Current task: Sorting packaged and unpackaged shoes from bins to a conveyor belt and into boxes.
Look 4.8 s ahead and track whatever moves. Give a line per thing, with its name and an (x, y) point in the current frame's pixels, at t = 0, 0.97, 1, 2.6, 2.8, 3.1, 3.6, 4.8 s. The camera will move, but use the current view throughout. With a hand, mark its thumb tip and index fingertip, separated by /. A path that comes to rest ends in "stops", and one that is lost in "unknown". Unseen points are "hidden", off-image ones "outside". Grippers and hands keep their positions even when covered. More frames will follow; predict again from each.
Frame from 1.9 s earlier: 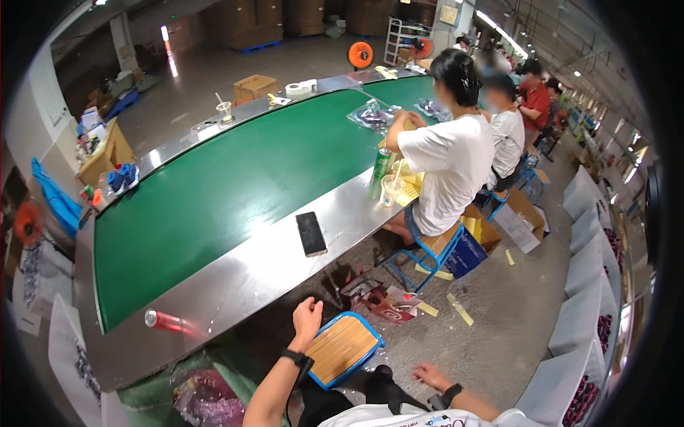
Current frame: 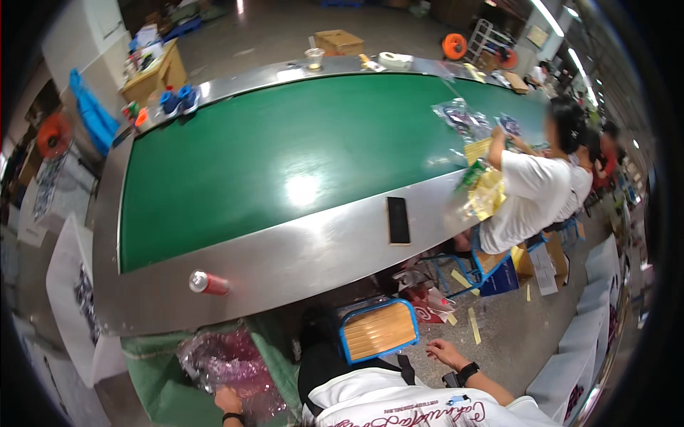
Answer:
bagged navy shoes with yellow tag: (453, 115) (453, 115) (453, 115) (453, 115) (453, 115) (453, 115) (453, 115) (325, 151)
left hand: (231, 390)/(227, 391) (392, 197)/(389, 191) (395, 191)/(392, 184) (199, 380)/(205, 375) (217, 362)/(210, 362) (218, 283)/(205, 285) (183, 291)/(183, 294) (305, 175)/(301, 169)
right hand: (429, 348)/(427, 347) (409, 228)/(415, 227) (410, 225)/(414, 226) (400, 352)/(393, 343) (425, 341)/(420, 333) (405, 306)/(400, 300) (414, 208)/(414, 200) (341, 142)/(338, 142)

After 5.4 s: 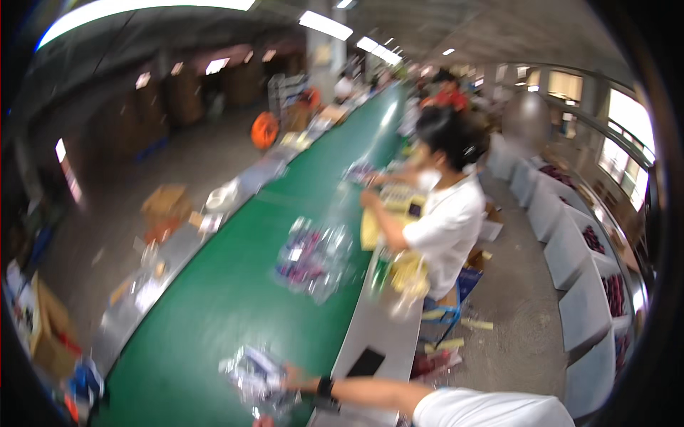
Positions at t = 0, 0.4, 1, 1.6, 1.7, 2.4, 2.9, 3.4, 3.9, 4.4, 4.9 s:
bagged navy shoes with yellow tag: (258, 379) (256, 392) (265, 407) (264, 416) (266, 414) outside outside (247, 417) outside stops
bagged navy and pink shoes: (305, 274) (305, 274) (305, 274) (305, 274) (305, 274) (305, 274) (305, 274) (305, 274) (305, 274) (276, 331) (262, 380)
left hand: (267, 419)/(267, 417) (269, 423)/(265, 422) outside outside outside outside outside (232, 426)/outside outside (267, 405)/(259, 402) (281, 423)/(285, 420)
right hand: (276, 385)/(277, 365) (291, 405)/(285, 373) (322, 388)/(318, 373) outside outside outside outside/(323, 422) (266, 378)/(270, 379) (277, 328)/(268, 313) (279, 345)/(273, 337) (295, 403)/(288, 391)

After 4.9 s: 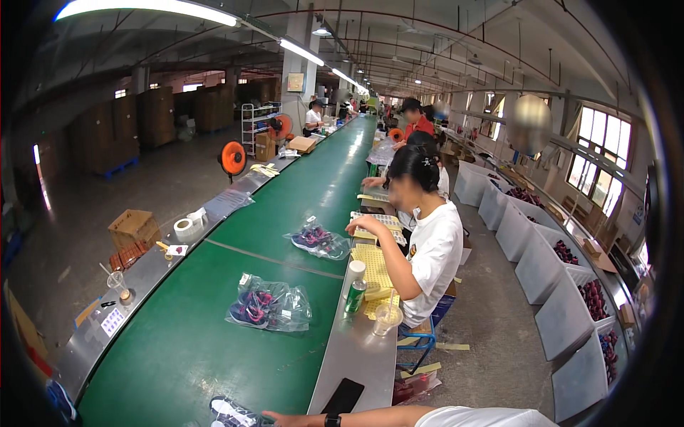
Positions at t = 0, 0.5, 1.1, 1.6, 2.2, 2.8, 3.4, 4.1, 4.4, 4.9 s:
bagged navy and pink shoes: (237, 414) outside outside outside outside outside outside outside outside outside
right hand: outside/(264, 424) outside/(303, 416) outside outside outside outside outside (358, 403)/(341, 399) (305, 408)/(299, 408) (232, 390)/(235, 389)

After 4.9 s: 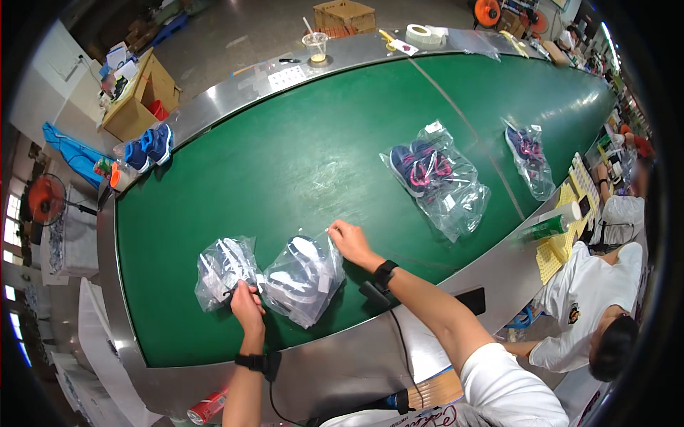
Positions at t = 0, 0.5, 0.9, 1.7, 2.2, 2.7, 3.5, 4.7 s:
left hand: (240, 284)/(257, 293) (266, 303)/(268, 295) (269, 304)/(279, 305) (249, 300)/(251, 298) (263, 309)/(261, 309) (292, 325)/(286, 314) (339, 332)/(328, 341) (254, 300)/(254, 304)
right hand: (331, 228)/(335, 228) (317, 230)/(316, 236) (318, 228)/(315, 235) (321, 257)/(325, 250) (335, 236)/(330, 241) (346, 260)/(344, 263) (347, 295)/(343, 295) (306, 237)/(309, 230)

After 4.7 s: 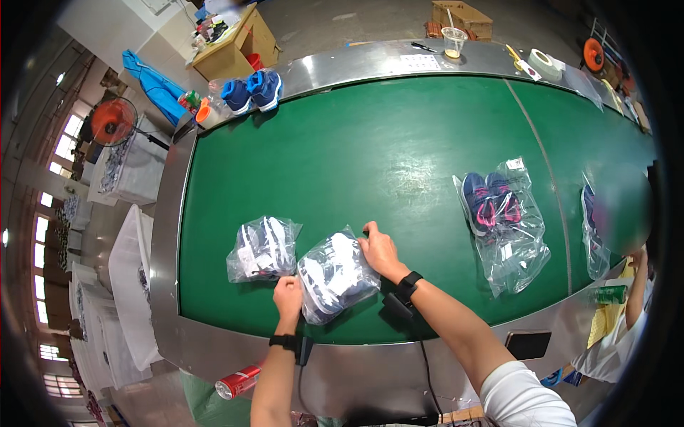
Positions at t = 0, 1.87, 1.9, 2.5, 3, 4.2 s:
bagged navy and pink shoes: (500, 219) (448, 268) (448, 268) (448, 269) (440, 268) (419, 257)
left hand: (292, 277)/(291, 281) (407, 326)/(411, 329) (409, 332)/(412, 335) (417, 360)/(419, 354) (400, 348)/(400, 342) (384, 254)/(379, 255)
right hand: (363, 236)/(369, 230) (495, 307)/(501, 295) (495, 311)/(503, 298) (422, 361)/(422, 355) (459, 406)/(456, 402) (469, 248)/(477, 240)

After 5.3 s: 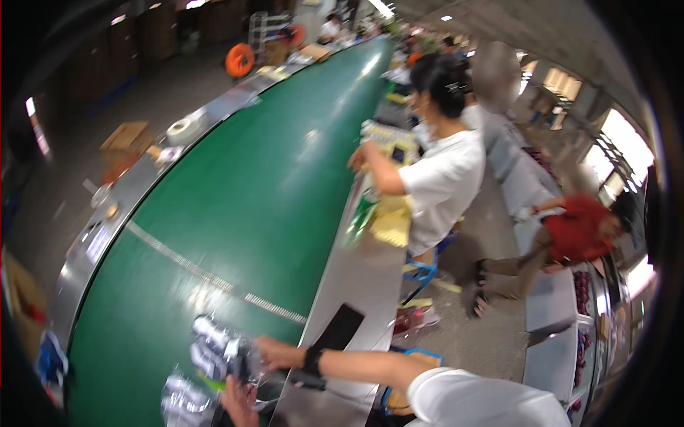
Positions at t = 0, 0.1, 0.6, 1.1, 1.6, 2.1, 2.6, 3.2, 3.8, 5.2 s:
bagged navy shoes with green tag: (227, 353) (222, 357) (226, 370) (220, 379) (229, 405) (228, 398) (224, 423) outside (224, 421) hidden
left hand: (233, 378)/(232, 378) (241, 389)/(234, 388) (258, 417)/(261, 416) (279, 426)/(277, 418) outside (294, 423)/(299, 423) outside outside outside (265, 373)/(262, 365)
right hand: (256, 355)/(247, 345) (265, 332)/(264, 340) (292, 356)/(289, 345) (286, 424)/(277, 421) outside outside outside (342, 394)/(342, 393) outside (240, 415)/(243, 414)

